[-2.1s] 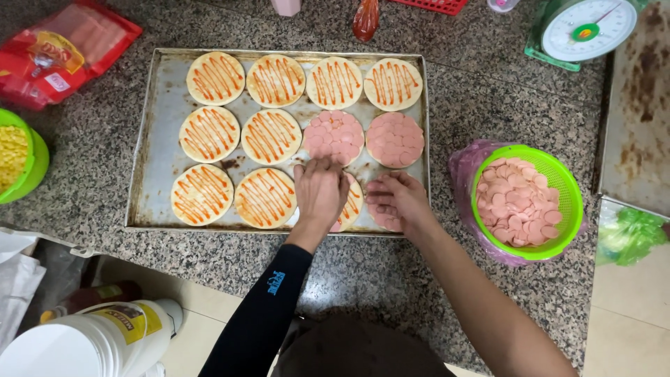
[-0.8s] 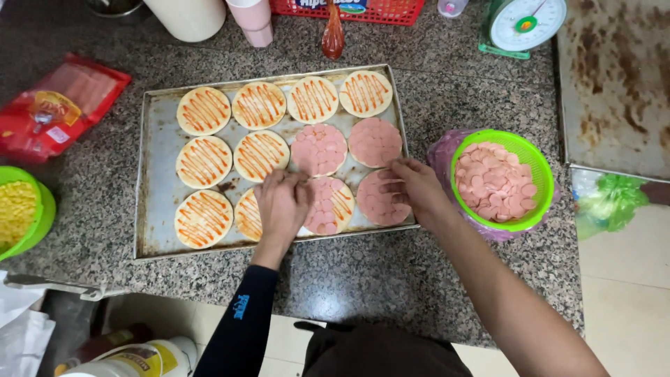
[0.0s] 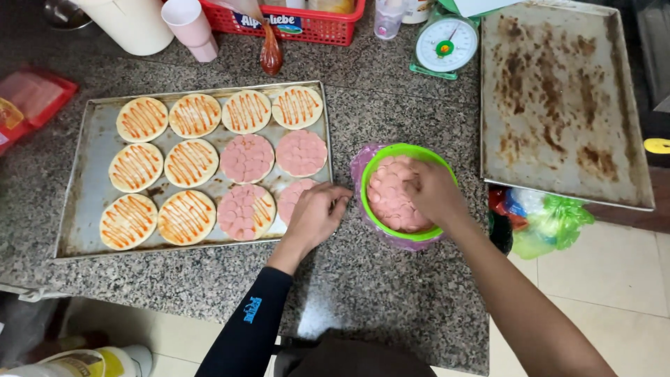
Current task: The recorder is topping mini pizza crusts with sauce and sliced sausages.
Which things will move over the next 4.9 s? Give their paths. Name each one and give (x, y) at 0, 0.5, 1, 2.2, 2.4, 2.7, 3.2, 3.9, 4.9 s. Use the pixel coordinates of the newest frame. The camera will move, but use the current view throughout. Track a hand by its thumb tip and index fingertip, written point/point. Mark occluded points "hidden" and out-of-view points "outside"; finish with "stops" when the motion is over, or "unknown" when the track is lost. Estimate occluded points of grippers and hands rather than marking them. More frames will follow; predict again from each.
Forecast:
handful of pink sausage slices: hidden (417, 177) (409, 188) (271, 195) (273, 196) (269, 197) (259, 198) (264, 198) (260, 204)
left hand: (343, 202)/(348, 195) (348, 204)/(352, 197) (349, 206)/(353, 198) (225, 192)/(225, 195) (226, 189)/(223, 188) (231, 187)/(226, 189) (237, 194)/(240, 186) (234, 200)/(232, 203) (230, 191)/(228, 197)
right hand: (406, 183)/(408, 163) (412, 173)/(407, 163) (409, 175)/(402, 169) (269, 193)/(263, 188) (269, 192)/(266, 189) (267, 191)/(267, 190) (259, 201)/(253, 190) stops

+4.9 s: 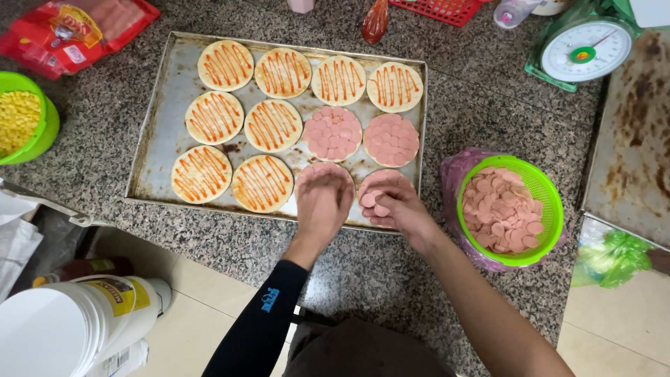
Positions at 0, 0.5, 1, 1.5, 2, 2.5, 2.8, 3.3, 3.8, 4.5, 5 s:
left hand: (350, 185)/(343, 189) (330, 190)/(323, 194) (338, 200)/(332, 201) (353, 202)/(348, 200) (323, 212)/(329, 215) (326, 209)/(320, 205) (349, 209)/(349, 206) (356, 202)/(352, 196) (348, 191)/(350, 194) (352, 195)/(352, 196) (331, 177)/(329, 180)
right hand: (378, 195)/(369, 188) (374, 195)/(369, 194) (374, 197)/(369, 191) (368, 199)/(362, 193) (365, 195)/(360, 196) (369, 192)/(358, 194) (368, 195)/(361, 191) (365, 193)/(356, 181) (365, 187)/(358, 184) (363, 187)/(355, 187) (368, 183)/(363, 180)

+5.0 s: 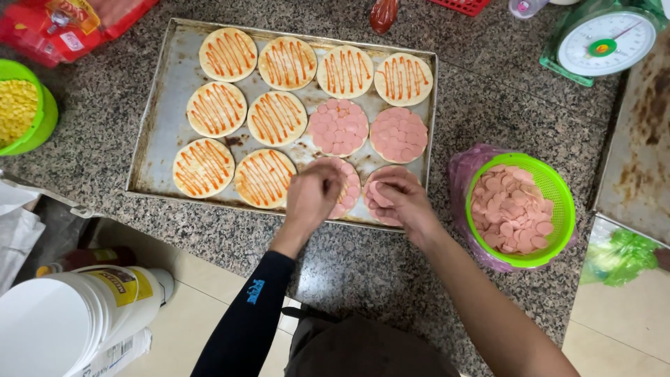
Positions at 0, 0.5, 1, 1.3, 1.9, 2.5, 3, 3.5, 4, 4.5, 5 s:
handful of pink sausage slices: (381, 194) (381, 193) (369, 194) (370, 195) (372, 195) (372, 197) (377, 194) (381, 195) (371, 207) (339, 200) (286, 134)
left hand: (339, 179)/(337, 181) (340, 172)/(336, 166) (357, 191)/(352, 190) (328, 178)/(322, 182) (337, 183)/(332, 178) (359, 202)/(357, 192) (324, 187)/(316, 192) (339, 197)/(332, 197) (354, 217)/(357, 206) (321, 205)/(319, 200) (235, 118)/(232, 118)
right hand: (377, 185)/(372, 181) (380, 184)/(374, 184) (372, 188)/(365, 183) (374, 192)/(367, 184) (377, 188)/(372, 185) (372, 187)/(367, 183) (379, 187)/(373, 180) (382, 189)/(378, 183) (373, 197)/(366, 194) (341, 191)/(332, 189) (288, 123)/(280, 125)

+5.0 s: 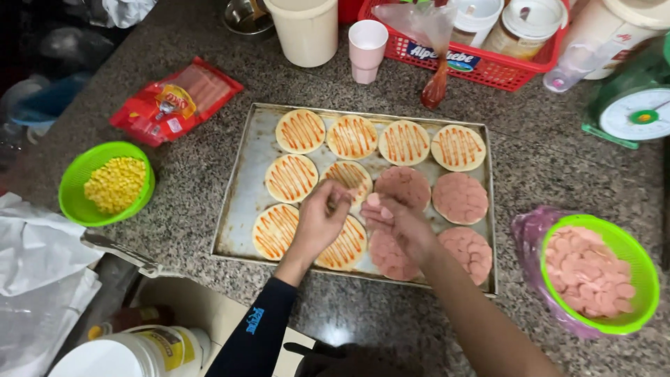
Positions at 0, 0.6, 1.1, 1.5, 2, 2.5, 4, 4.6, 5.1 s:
handful of pink sausage slices: (378, 206) (393, 162) (386, 161) (383, 161) (373, 167) (380, 167) (380, 168) (378, 169) (370, 174)
round pink sausage slice: hidden hidden hidden hidden (363, 165) hidden (351, 164) stops
left hand: (348, 196)/(344, 196) (352, 152)/(347, 156) (349, 147)/(342, 151) (351, 146)/(342, 150) (361, 155)/(358, 161) (348, 159)/(348, 160) (348, 164)/(347, 167) (346, 163)/(341, 166) (353, 162)/(356, 161)
right hand: (382, 196)/(370, 198) (398, 151)/(388, 156) (390, 152)/(384, 155) (387, 152)/(384, 156) (373, 153)/(366, 158) (379, 162)/(375, 164) (379, 168)/(380, 168) (377, 165)/(373, 171) (372, 173)/(369, 173)

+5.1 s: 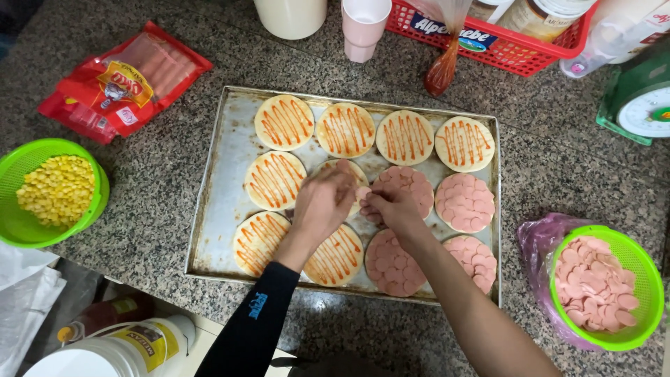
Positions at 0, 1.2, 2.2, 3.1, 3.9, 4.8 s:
small bunch of pink sausage slices: hidden hidden hidden (611, 296) (403, 255) (357, 215)
left hand: (347, 187)/(350, 183) (335, 192)/(332, 195) (487, 252)/(482, 247) (563, 315)/(548, 307) (397, 257)/(393, 257) (313, 217)/(310, 221)
right hand: (368, 195)/(364, 194) (372, 187)/(364, 188) (538, 248)/(527, 240) (608, 290)/(606, 286) (408, 257)/(399, 251) (356, 208)/(350, 210)

